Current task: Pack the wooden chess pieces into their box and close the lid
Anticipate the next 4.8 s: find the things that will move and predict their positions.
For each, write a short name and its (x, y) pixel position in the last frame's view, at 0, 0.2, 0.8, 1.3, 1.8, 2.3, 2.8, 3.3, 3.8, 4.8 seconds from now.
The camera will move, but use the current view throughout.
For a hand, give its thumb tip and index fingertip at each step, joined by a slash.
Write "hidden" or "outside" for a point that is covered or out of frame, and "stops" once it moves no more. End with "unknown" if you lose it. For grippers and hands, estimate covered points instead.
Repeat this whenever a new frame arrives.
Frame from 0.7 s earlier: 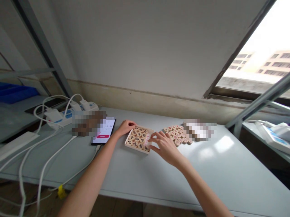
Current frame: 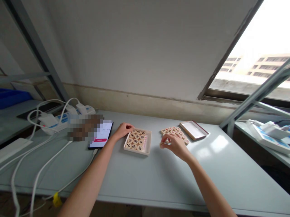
round wooden chess piece: (162, 145) (169, 146) hidden hidden hidden hidden hidden hidden hidden hidden
round wooden chess piece: (143, 133) (143, 133) (143, 133) (140, 136) (149, 132) hidden hidden hidden hidden hidden
round wooden chess piece: (142, 137) (142, 137) (142, 137) (142, 137) (142, 137) (142, 137) (141, 140) (157, 136) hidden hidden
right hand: (161, 145)/(162, 143) (168, 143)/(170, 142) (162, 140)/(162, 138) (141, 137)/(138, 135) (149, 133)/(148, 131) (152, 135)/(148, 130) (142, 144)/(139, 139) (158, 137)/(157, 135) (143, 147)/(138, 142) (146, 149)/(142, 147)

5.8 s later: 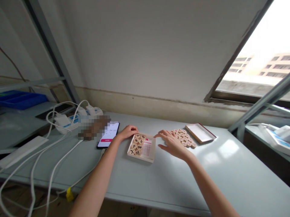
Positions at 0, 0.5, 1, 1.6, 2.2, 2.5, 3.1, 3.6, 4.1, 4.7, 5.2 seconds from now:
shallow white box base: (142, 148) (142, 148) (142, 148) (142, 148) (142, 148) (142, 148) (142, 148) (140, 150) (140, 151) (139, 152) (138, 154)
round wooden chess piece: (142, 137) (148, 134) hidden hidden hidden hidden hidden hidden hidden hidden hidden
round wooden chess piece: (141, 142) (141, 142) (141, 142) (148, 140) hidden hidden hidden hidden hidden hidden hidden
round wooden chess piece: (137, 153) (137, 153) (137, 153) (137, 153) (137, 153) (137, 153) (137, 153) (152, 150) hidden hidden hidden
round wooden chess piece: hidden hidden hidden hidden hidden hidden hidden hidden hidden (151, 136) (151, 130)
right hand: (159, 144)/(155, 138) (149, 136)/(148, 132) (159, 137)/(155, 131) (149, 143)/(149, 139) (151, 145)/(147, 140) (141, 153)/(139, 146) (156, 148)/(152, 144) (153, 154)/(151, 148) (147, 153)/(145, 146) (153, 135)/(151, 132) (154, 127)/(151, 119)

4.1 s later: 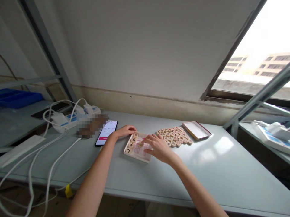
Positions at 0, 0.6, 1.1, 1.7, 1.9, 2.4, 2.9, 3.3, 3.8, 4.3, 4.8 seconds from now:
round wooden chess piece: hidden (149, 134) (149, 128) (149, 123) hidden hidden hidden hidden hidden hidden hidden
round wooden chess piece: (135, 136) (135, 136) (135, 136) (135, 136) (135, 136) (135, 136) (135, 137) (152, 139) hidden hidden hidden
round wooden chess piece: (133, 140) (133, 140) (133, 140) (133, 140) (133, 140) (133, 140) (133, 140) (133, 140) (133, 140) (146, 141) hidden
left hand: (136, 133)/(137, 134) (134, 135)/(134, 136) (134, 135)/(134, 135) (133, 135)/(134, 135) (134, 135)/(133, 136) (133, 137)/(134, 136) (134, 135)/(133, 136) (134, 136)/(133, 136) (133, 138)/(133, 138) stops
right hand: (145, 150)/(143, 143) (151, 133)/(149, 129) (151, 125)/(149, 118) (149, 123)/(147, 122) (150, 131)/(147, 131) (155, 135)/(153, 132) (135, 142)/(133, 137) (152, 140)/(151, 136) (148, 143)/(144, 139) (147, 144)/(146, 140) (152, 147)/(148, 144)

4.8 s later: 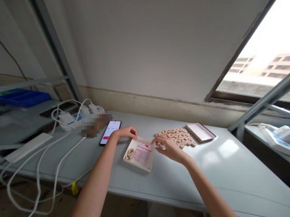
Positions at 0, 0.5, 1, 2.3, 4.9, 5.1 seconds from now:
round wooden chess piece: (131, 151) (144, 150) (169, 148) hidden hidden hidden
round wooden chess piece: (129, 157) (129, 157) (129, 157) (164, 151) hidden hidden
right hand: (155, 147)/(151, 145) (144, 154)/(143, 147) (170, 150)/(168, 149) (167, 154)/(162, 147) (199, 151)/(199, 150) (187, 158)/(188, 157)

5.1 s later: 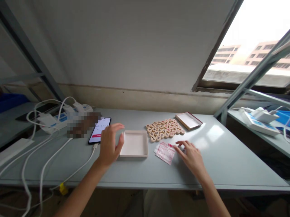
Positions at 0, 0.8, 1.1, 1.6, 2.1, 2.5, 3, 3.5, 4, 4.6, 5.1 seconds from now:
shallow white box base: (134, 145) (134, 145) (134, 145) (134, 145) (134, 145) (133, 138) (134, 136) (136, 139) (137, 145) stops
folded red-printed chessboard sheet: (165, 152) (163, 153) (139, 145) (131, 145) (133, 139) stops
round wooden chess piece: hidden hidden hidden hidden (152, 137) (141, 133) (129, 130) (130, 130) (132, 133) stops
round wooden chess piece: hidden hidden hidden hidden hidden hidden hidden (151, 131) (138, 132) stops
right hand: (175, 146)/(177, 145) (169, 148)/(170, 149) (147, 140)/(147, 139) (140, 138)/(138, 132) (154, 141)/(152, 136) (148, 131)/(148, 128) (143, 126)/(141, 124) (153, 135)/(151, 133) (137, 135)/(138, 133) (151, 131)/(149, 130) (153, 131)/(150, 130)

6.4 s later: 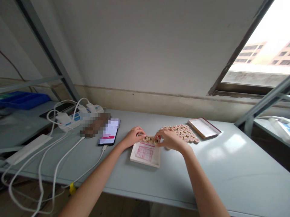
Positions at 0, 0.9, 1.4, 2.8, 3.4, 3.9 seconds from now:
left hand: (145, 136)/(146, 136) (145, 135)/(145, 136) (144, 134)/(144, 134) (139, 133)/(142, 132) (140, 141)/(143, 134) (141, 140)/(142, 134)
right hand: (157, 144)/(155, 140) (156, 139)/(154, 137) (159, 131)/(158, 131) (145, 138)/(143, 134) (166, 135)/(166, 135) (159, 133)/(158, 133)

